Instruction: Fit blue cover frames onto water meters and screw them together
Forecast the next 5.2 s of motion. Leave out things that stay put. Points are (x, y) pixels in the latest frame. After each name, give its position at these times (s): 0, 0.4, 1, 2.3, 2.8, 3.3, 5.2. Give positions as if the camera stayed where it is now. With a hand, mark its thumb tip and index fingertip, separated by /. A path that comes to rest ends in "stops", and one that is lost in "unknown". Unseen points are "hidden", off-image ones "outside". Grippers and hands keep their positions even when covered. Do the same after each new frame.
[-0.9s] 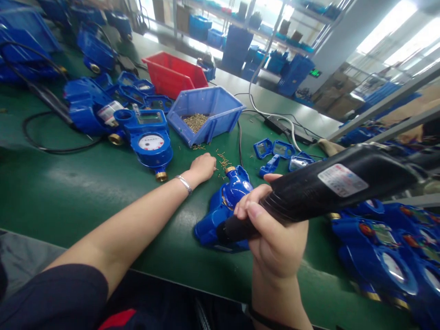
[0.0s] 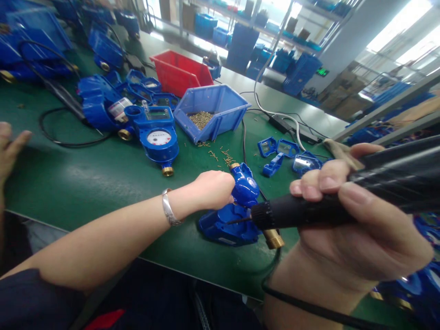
black electric screwdriver: (364, 191) (361, 169) (291, 154) (393, 170) (301, 200) (315, 218) (315, 218)
blue water meter: (232, 215) (235, 212) (230, 209) (239, 210) (252, 217) (248, 222) (226, 208)
left hand: (233, 200)/(227, 202) (225, 194)/(216, 188) (230, 213)/(221, 199) (232, 226)/(225, 213) (241, 198)/(245, 200) (268, 221)/(268, 198) (228, 205)/(216, 180)
right hand: (332, 188)/(376, 148) (314, 158)/(348, 147) (255, 159)/(271, 158) (389, 152)/(379, 159) (293, 206)/(301, 203) (285, 236)/(291, 243) (228, 208)/(249, 172)

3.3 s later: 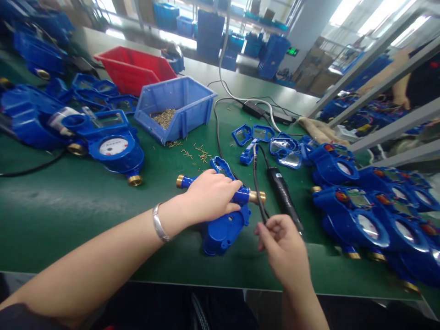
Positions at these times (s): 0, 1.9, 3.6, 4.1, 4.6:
blue water meter: (223, 215) (196, 207) (200, 200) stops
left hand: (242, 210)/(242, 187) (195, 204)/(185, 180) (189, 241)/(204, 202) (198, 241)/(195, 210) (190, 231)/(190, 205)
right hand: (260, 222)/(267, 228) (197, 207)/(218, 165) (181, 237)/(208, 203) unknown

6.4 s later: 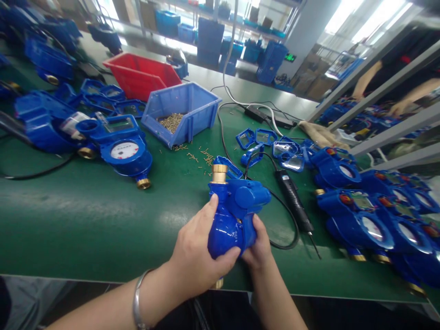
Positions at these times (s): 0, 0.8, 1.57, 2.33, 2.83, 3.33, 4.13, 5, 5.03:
blue water meter: (235, 218) (201, 216) (179, 207) (106, 156) stops
blue water meter: (123, 147) (123, 147) (99, 190) (26, 168) hidden hidden (29, 158) stops
blue water meter: (356, 222) (356, 222) (356, 222) (356, 222) (356, 222) (350, 220) (355, 225) (200, 220) (200, 220)
left hand: (233, 243)/(215, 195) (183, 207)/(195, 206) (99, 191)/(92, 181) (13, 168)/(13, 167) unknown
right hand: (254, 212)/(234, 207) (213, 208)/(223, 188) (188, 197)/(203, 181) (108, 146)/(133, 138) (266, 195)/(276, 176) (376, 224)/(374, 225) (364, 220)/(372, 218) (227, 196)/(230, 189) (228, 193)/(234, 185)

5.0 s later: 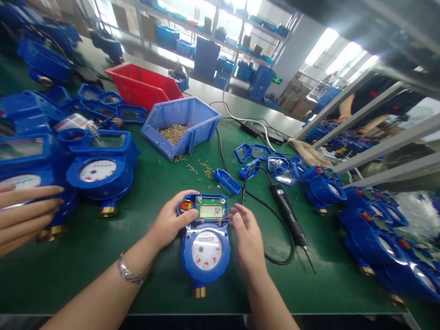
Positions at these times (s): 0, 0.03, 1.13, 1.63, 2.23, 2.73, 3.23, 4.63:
blue water meter: (205, 238) (204, 238) (219, 233) stops
blue cover frame with window: (226, 181) (226, 181) (263, 254) (243, 264) (236, 270) (234, 269) (234, 257) (232, 249)
left hand: (199, 208)/(198, 195) (199, 208)/(198, 195) (279, 270)/(279, 208) (261, 253)/(263, 238) (253, 258)/(255, 253) (255, 267)/(254, 267) (246, 249)/(246, 242) (232, 241)/(242, 233)
right hand: (230, 212)/(231, 204) (230, 208)/(234, 200) (256, 258)/(246, 266) (278, 264)/(246, 255) (272, 278)/(240, 253) (276, 275)/(234, 264) (262, 267)/(253, 252) (266, 247)/(256, 236)

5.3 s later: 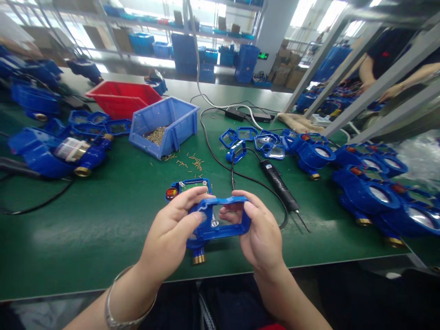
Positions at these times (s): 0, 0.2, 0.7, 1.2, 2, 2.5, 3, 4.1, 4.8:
blue cover frame with window: (220, 218) (219, 219) (222, 225) (223, 230) (224, 225) (223, 226) (224, 224) (226, 224) (220, 213)
left hand: (203, 208)/(207, 190) (204, 208)/(209, 196) (204, 212)/(214, 208) (203, 219)/(214, 212) (200, 224)/(215, 206) (202, 228)/(216, 207) (206, 233)/(218, 204) (206, 235)/(210, 207) (167, 207)/(169, 205)
right hand: (242, 201)/(234, 194) (241, 203)/(233, 196) (241, 198)/(234, 192) (239, 199)/(232, 195) (237, 196)/(233, 192) (237, 197)/(231, 193) (237, 196)/(233, 192) (253, 198)/(240, 192) (237, 232)/(221, 200)

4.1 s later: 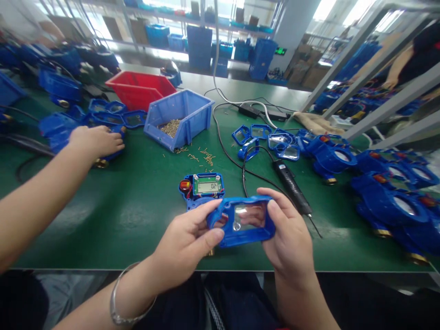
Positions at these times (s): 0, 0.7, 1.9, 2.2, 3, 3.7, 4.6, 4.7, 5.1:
blue water meter: (204, 200) (204, 200) (204, 208) (204, 208) (203, 211) (194, 186) stops
blue cover frame with window: (242, 221) (236, 209) (201, 179) (197, 181) (205, 183) (229, 181) (226, 179) (227, 178) (230, 179)
left hand: (221, 230)/(224, 202) (182, 198)/(184, 197) (196, 187)/(200, 174) (195, 189)/(198, 178) (191, 188)/(193, 171) (236, 243)/(225, 182) (226, 202)/(228, 193) (228, 202)/(228, 190) (226, 202)/(232, 189)
right hand: (273, 197)/(257, 190) (255, 230)/(237, 197) (207, 196)/(201, 160) (204, 197)/(194, 164) (212, 207)/(221, 154) (248, 174)/(214, 176) stops

